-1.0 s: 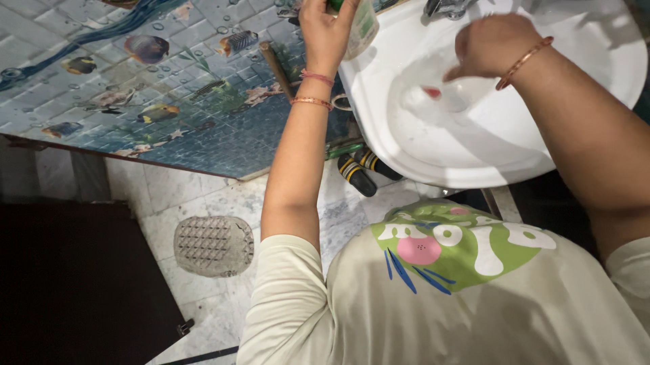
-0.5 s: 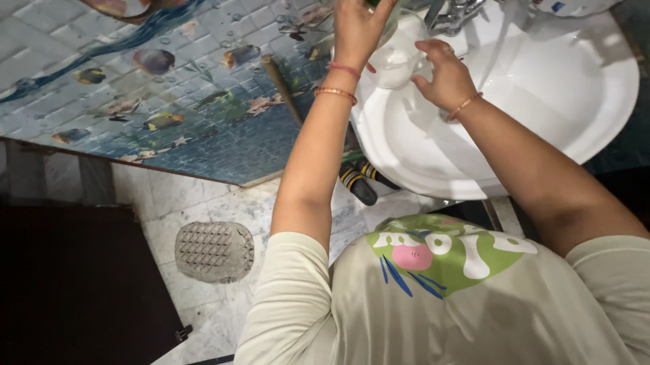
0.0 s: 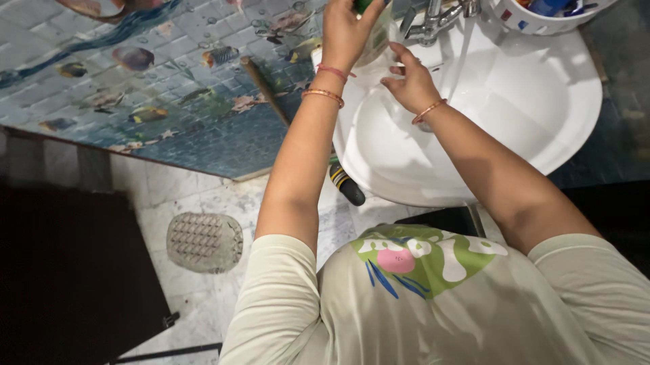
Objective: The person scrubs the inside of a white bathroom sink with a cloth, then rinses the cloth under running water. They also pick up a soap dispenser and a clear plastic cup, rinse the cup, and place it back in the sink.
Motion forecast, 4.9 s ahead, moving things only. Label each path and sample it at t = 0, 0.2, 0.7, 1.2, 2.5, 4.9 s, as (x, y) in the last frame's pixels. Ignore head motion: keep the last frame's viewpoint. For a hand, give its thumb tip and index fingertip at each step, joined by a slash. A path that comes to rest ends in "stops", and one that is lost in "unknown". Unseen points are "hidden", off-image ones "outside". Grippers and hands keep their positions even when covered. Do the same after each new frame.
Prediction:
soap dispenser with green pump: (372, 30) (353, 46) (354, 56) stops
clear plastic cup: (373, 59) (358, 67) stops
left hand: (382, 1)/outside (358, 26)/(343, 19) (427, 82)/(430, 76) (429, 88)/(440, 87) (331, 206)/(333, 199) (410, 178)/(405, 174)
right hand: (385, 84)/(393, 46) (384, 94)/(390, 63) (450, 71)/(446, 69) (434, 83)/(432, 79) unknown

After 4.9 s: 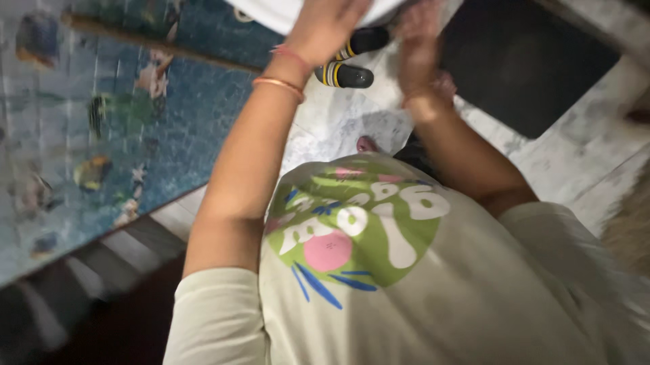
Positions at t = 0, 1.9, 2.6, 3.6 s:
left hand: (367, 6)/(361, 4) (389, 35)/outside (422, 28)/outside (475, 13)/outside
right hand: (419, 27)/outside outside outside outside

